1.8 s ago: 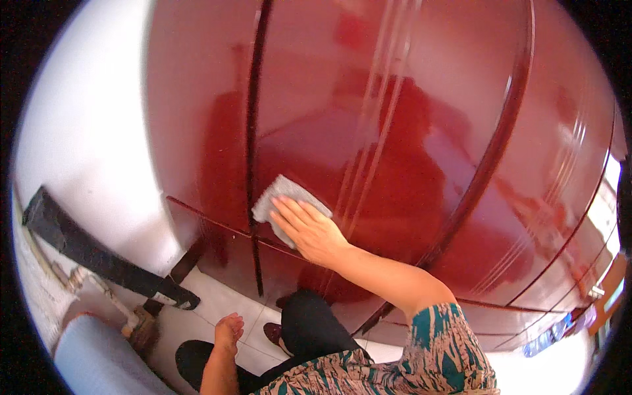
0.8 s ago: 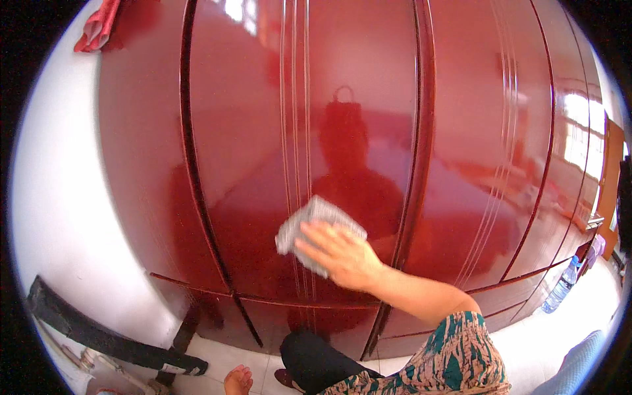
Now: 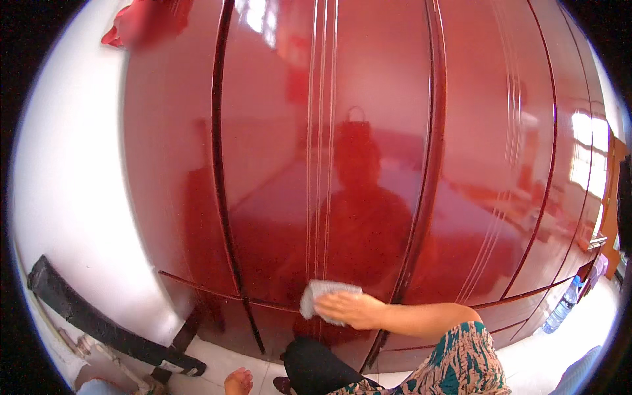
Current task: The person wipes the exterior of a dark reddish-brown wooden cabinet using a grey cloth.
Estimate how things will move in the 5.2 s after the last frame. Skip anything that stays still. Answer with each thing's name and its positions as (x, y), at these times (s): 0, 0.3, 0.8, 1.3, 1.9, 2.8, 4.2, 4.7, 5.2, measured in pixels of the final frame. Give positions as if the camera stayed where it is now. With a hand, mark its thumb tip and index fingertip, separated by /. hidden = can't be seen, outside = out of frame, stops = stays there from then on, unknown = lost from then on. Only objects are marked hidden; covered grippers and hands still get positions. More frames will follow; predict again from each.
grey cleaning cloth: (329, 301) (361, 236) (409, 120) (386, 283) (401, 128) (352, 315) (381, 310) (359, 233) (271, 295)
left hand: (237, 371)/(240, 367) (238, 372)/(241, 369) (236, 373)/(238, 370) (238, 372)/(241, 371) (237, 373)/(239, 370) (239, 374)/(242, 371) (245, 371)/(249, 367) stops
right hand: (345, 315)/(318, 306) (366, 265)/(342, 247) (380, 150)/(397, 115) (363, 300)/(377, 278) (381, 163)/(387, 129) (354, 334)/(342, 315) (389, 323)/(370, 316) (355, 263)/(339, 242) (284, 309)/(263, 301)

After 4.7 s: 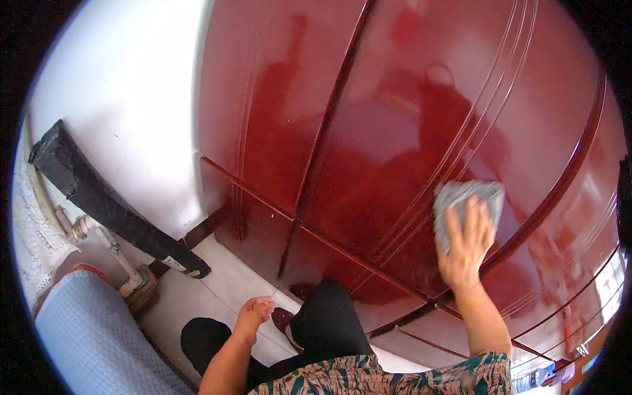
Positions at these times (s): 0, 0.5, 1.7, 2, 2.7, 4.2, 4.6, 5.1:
grey cleaning cloth: (468, 212) (337, 231) (305, 31) (251, 160) (301, 129) (241, 275) (224, 199) (290, 181)
left hand: (264, 304)/(267, 300) (263, 300)/(267, 296) (270, 310)/(272, 304) (267, 303)/(269, 299) (270, 303)/(271, 297) (231, 276)/(231, 271) (239, 209)/(226, 204) (319, 207)/(297, 171)
right hand: (445, 239)/(448, 211) (343, 252)/(324, 233) (295, 62)/(285, 33) (259, 184)/(243, 168) (306, 157)/(289, 133) (263, 257)/(256, 259) (246, 304)/(243, 296) (239, 325)/(232, 316)

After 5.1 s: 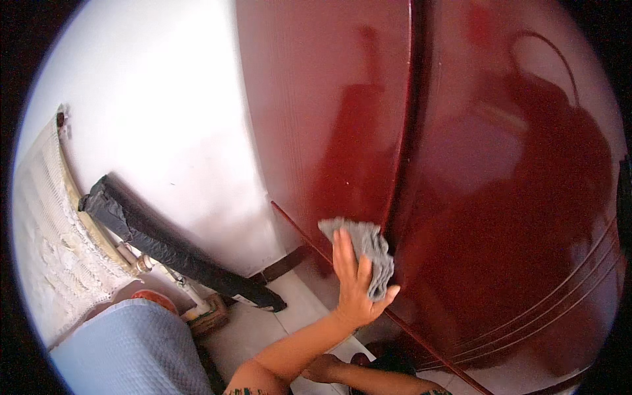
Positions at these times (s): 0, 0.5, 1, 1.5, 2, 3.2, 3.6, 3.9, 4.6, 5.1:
grey cleaning cloth: (361, 253) (276, 122) (325, 162) (263, 180) (362, 272) (288, 232) (288, 241) (362, 302) (281, 237) (336, 285)
left hand: (397, 285)/(369, 244) (298, 136)/(272, 121) (361, 198)/(320, 152) (261, 172)/(271, 177) (384, 297)/(360, 266) (294, 235)/(289, 233) (299, 240)/(296, 237) (381, 320)/(359, 298) (284, 235)/(296, 241) (350, 291)/(328, 283)
right hand: (297, 371)/(293, 359) (304, 379)/(304, 372) (305, 382)/(304, 373) (305, 384)/(302, 375) (304, 385)/(301, 375) outside/(303, 385) outside/(306, 384) (314, 394)/(309, 388) (316, 393)/(308, 379) (321, 387)/(317, 381)

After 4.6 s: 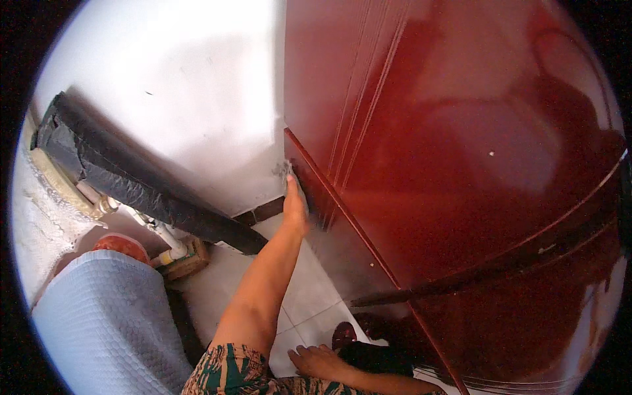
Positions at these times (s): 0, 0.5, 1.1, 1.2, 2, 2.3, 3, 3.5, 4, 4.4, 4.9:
grey cleaning cloth: (287, 176) (346, 252) (290, 208) (293, 217) (322, 249) (363, 271) (302, 195) (330, 272) (317, 257) (291, 221) (321, 261)
left hand: (292, 176)/(303, 183) (364, 265)/(336, 246) (293, 202)/(305, 208) (297, 214)/(307, 219) (333, 248)/(338, 252) (384, 296)/(361, 265) (318, 207)/(301, 194) (335, 269)/(344, 272) (312, 246)/(332, 247) (288, 217)/(300, 221) (318, 255)/(330, 259)
right hand: (299, 370)/(292, 352) (305, 364)/(300, 355) (312, 358)/(302, 343) (312, 360)/(302, 344) (307, 367)/(308, 358) (303, 366)/(299, 355) (317, 361)/(308, 346) (315, 368)/(310, 355) (319, 365)/(313, 349) (322, 365)/(316, 347) (313, 369)/(310, 350)

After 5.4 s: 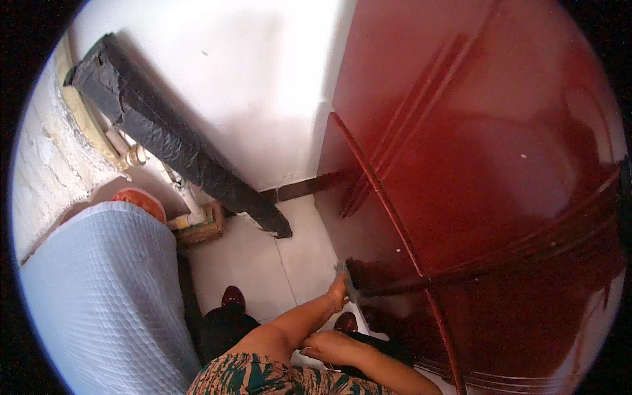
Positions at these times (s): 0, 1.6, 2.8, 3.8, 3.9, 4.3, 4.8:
grey cleaning cloth: (345, 278) (345, 93) (356, 233) (429, 223) (436, 228) hidden (453, 98)
left hand: (344, 268)/(351, 277) (372, 115)/(342, 109) (323, 222)/(358, 218) (285, 283)/(299, 276) (290, 286)/(303, 279) (286, 287)/(298, 281) (294, 285)/(306, 280)
right hand: (303, 354)/(300, 347) (285, 343)/(286, 330) (331, 296)/(321, 282) (436, 249)/(424, 205) (441, 251)/(428, 207) unknown

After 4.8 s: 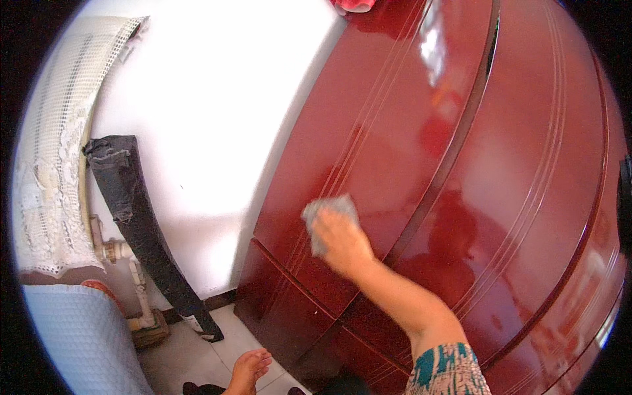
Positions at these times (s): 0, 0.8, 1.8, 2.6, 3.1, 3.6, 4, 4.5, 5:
grey cleaning cloth: (329, 221) (291, 272) (296, 222) (268, 233) (310, 283) (403, 180) (312, 297) (301, 344) (287, 350)
left hand: (257, 354)/(262, 352) (262, 356)/(266, 354) (261, 359)/(267, 355) (257, 360)/(264, 356) (262, 356)/(264, 353) (261, 353)/(263, 351) (257, 353)/(259, 351) (297, 353)/(292, 348) (290, 356)/(283, 350)
right hand: (327, 249)/(317, 222) (298, 290)/(286, 273) (295, 242)/(288, 220) (267, 251)/(256, 235) (314, 301)/(302, 284) (388, 205)/(384, 177) (311, 317)/(305, 300) (301, 352)/(296, 346) (303, 349)/(287, 349)

